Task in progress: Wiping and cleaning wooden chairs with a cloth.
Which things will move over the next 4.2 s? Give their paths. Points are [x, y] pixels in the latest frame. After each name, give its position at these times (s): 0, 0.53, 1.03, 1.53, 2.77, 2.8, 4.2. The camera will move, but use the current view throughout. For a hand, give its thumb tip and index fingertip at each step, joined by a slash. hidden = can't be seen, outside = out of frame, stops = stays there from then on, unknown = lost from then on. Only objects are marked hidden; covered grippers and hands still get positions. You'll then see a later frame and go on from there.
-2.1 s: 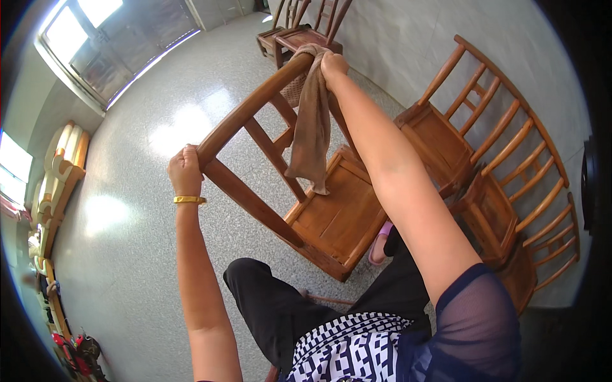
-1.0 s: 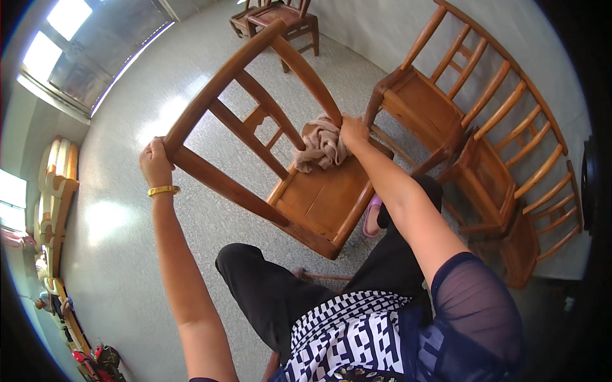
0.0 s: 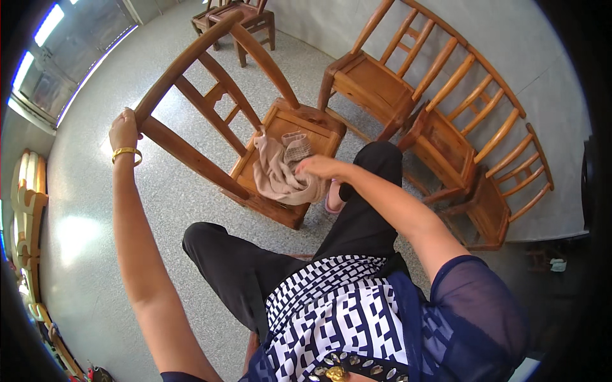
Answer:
wooden chair with slatted back: [247, 143] [246, 142] [247, 147] [245, 141] [233, 140] [232, 141] [243, 146]
beige cleaning cloth: [283, 170] [298, 148] [302, 151] [284, 181] [291, 141] [289, 143] [281, 176]
left hand: [125, 107]/[131, 116] [158, 89]/[147, 107] [159, 91]/[146, 107] [145, 96]/[131, 113] [131, 111]/[121, 136] [130, 112]/[120, 136] [153, 98]/[136, 124]
right hand: [310, 167]/[309, 169] [321, 116]/[340, 110] [337, 132]/[354, 132] [311, 201]/[311, 209] [321, 116]/[318, 120] [320, 119]/[316, 123] [285, 187]/[302, 179]

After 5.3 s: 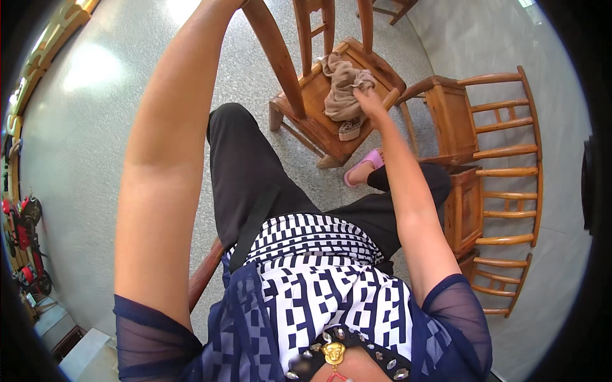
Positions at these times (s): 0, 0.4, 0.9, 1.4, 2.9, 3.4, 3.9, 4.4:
wooden chair with slatted back: [314, 86] [312, 83] [312, 87] [311, 85] [307, 82] [307, 81] [319, 63] [328, 63]
beige cleaning cloth: [344, 94] [390, 67] [343, 90] [338, 93] [341, 106] [339, 68] outside [286, 51]
left hand: outside outside outside outside outside outside [230, 35]/[264, 22] [277, 84]/[293, 80]
right hand: [359, 86]/[360, 83] [421, 56]/[410, 44] [319, 116]/[318, 115] [339, 121]/[330, 102] [335, 146]/[335, 141] [351, 64]/[342, 48] [242, 30]/outside [277, 81]/[267, 57]

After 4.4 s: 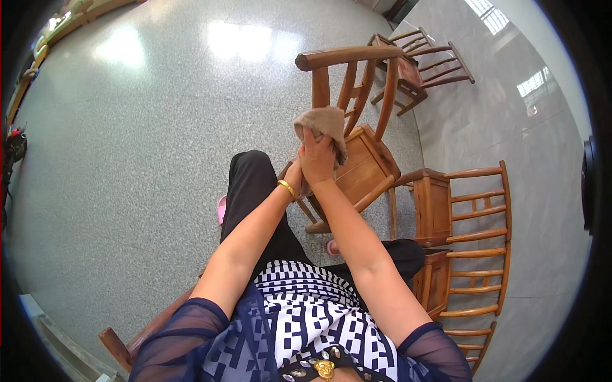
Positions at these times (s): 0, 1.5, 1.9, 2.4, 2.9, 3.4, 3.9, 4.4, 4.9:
wooden chair with slatted back: [349, 143] [398, 148] [376, 143] [368, 143] [347, 131] [291, 140] [264, 132] [278, 132] [294, 136]
beige cleaning cloth: [322, 124] [456, 235] [447, 209] [391, 199] [342, 194] [282, 132] [275, 146] [296, 172] [306, 157]
left hand: [305, 148]/[315, 149] [378, 80]/[377, 76] [356, 61]/[344, 50] [324, 97]/[336, 96] [252, 98]/[283, 98] [261, 139]/[251, 109] [238, 154]/[230, 121] [238, 153]/[228, 121] [237, 142]/[234, 119]
right hand: [306, 146]/[308, 124] [487, 228]/[495, 216] [460, 192]/[477, 178] [371, 225]/[395, 207] [301, 100]/[286, 85] [245, 28]/[242, 38] [246, 58]/[246, 66] [284, 105]/[283, 109] [301, 117]/[301, 122]

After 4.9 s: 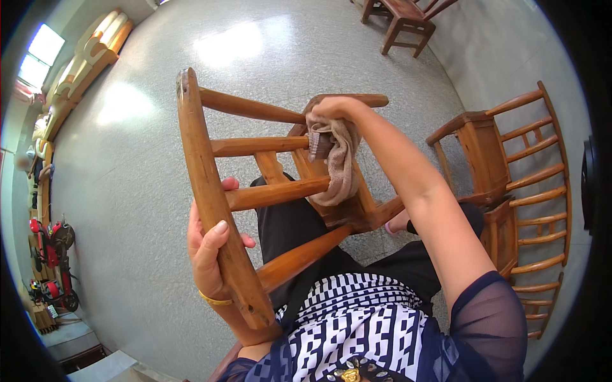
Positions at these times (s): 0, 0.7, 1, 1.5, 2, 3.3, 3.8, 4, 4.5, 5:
wooden chair with slatted back: [292, 177] [314, 174] [328, 179] [329, 196] [333, 184] [330, 193] [312, 219] [316, 206] [321, 215] [322, 209]
beige cleaning cloth: [335, 153] [339, 153] [345, 158] [329, 139] [327, 186] [366, 177] [318, 212] [328, 183] [353, 200] [396, 248]
left hand: [226, 224]/[221, 183] [223, 204]/[227, 170] [234, 206]/[230, 165] [196, 200]/[225, 168] [230, 213]/[228, 169] [225, 196]/[234, 161] [266, 217]/[268, 185] [265, 213]/[263, 176] [265, 216]/[262, 179] [245, 205]/[255, 168]
right hand: [311, 114]/[315, 117] [340, 118]/[340, 110] [345, 130]/[344, 129] [261, 137]/[252, 123] [289, 122]/[293, 125] [329, 186]/[327, 185] [305, 197]/[291, 180] [334, 176]/[328, 163] [367, 175]/[369, 168] [416, 239]/[387, 223]

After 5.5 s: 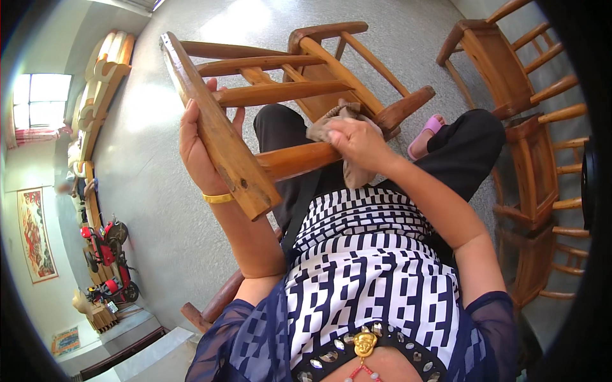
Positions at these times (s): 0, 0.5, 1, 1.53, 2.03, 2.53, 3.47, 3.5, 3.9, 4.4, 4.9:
wooden chair with slatted back: [292, 94] [301, 86] [304, 57] [294, 76] [291, 98] [250, 71] [211, 97] [209, 99] [217, 99] [235, 86] [263, 70]
beige cleaning cloth: [342, 136] [349, 130] [367, 135] [258, 94] [277, 88] [213, 110] [248, 58] [245, 61] [272, 72] [310, 80] [310, 66]
left hand: [191, 106]/[198, 86] [195, 90]/[206, 71] [233, 24]/[236, 25] [191, 74]/[225, 41] [185, 90]/[217, 54] [181, 107]/[214, 63] [196, 119]/[198, 99] [198, 120]/[199, 100] [205, 129]/[199, 110] [199, 129]/[197, 106] [186, 129]/[191, 109]
right hand: [331, 136]/[325, 128] [350, 130]/[352, 129] [394, 107]/[352, 93] [244, 84]/[234, 68] [201, 55]/[200, 44] [224, 148]/[213, 133] [171, 38]/[181, 34] [170, 39]/[180, 39] [201, 50]/[213, 54] [273, 47]/[280, 47] [293, 18]/[299, 21]

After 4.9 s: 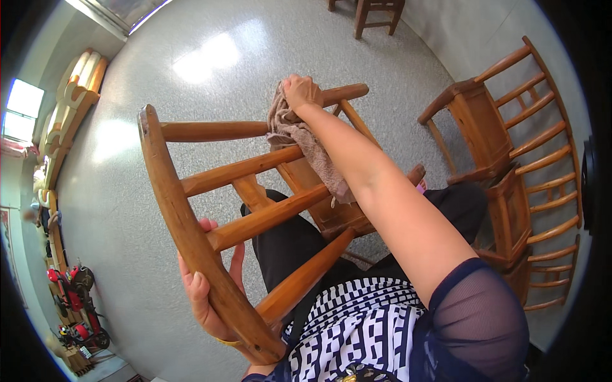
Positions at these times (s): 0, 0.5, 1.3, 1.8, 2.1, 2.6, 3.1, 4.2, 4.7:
wooden chair with slatted back: [282, 186] [289, 179] [310, 162] [314, 163] [328, 164] [342, 199] [340, 217] [336, 196] [329, 182]
beige cleaning cloth: [301, 138] [330, 135] [327, 115] [335, 108] [354, 130] [380, 171] [446, 176] [362, 200] [389, 172]
left hand: [198, 274]/[188, 228] [197, 273]/[191, 227] [180, 281]/[177, 233] [185, 276]/[184, 224] [185, 272]/[188, 215] [177, 255]/[185, 202] [182, 248]/[192, 206] [178, 240]/[187, 199] [166, 242]/[176, 198]
right hand: [288, 79]/[293, 82] [338, 79]/[340, 81] [335, 77]/[340, 82] [355, 87]/[357, 90] [368, 120]/[367, 121] [393, 161]/[392, 159] [480, 143]/[464, 141] [381, 200]/[385, 186] [406, 167]/[415, 161]

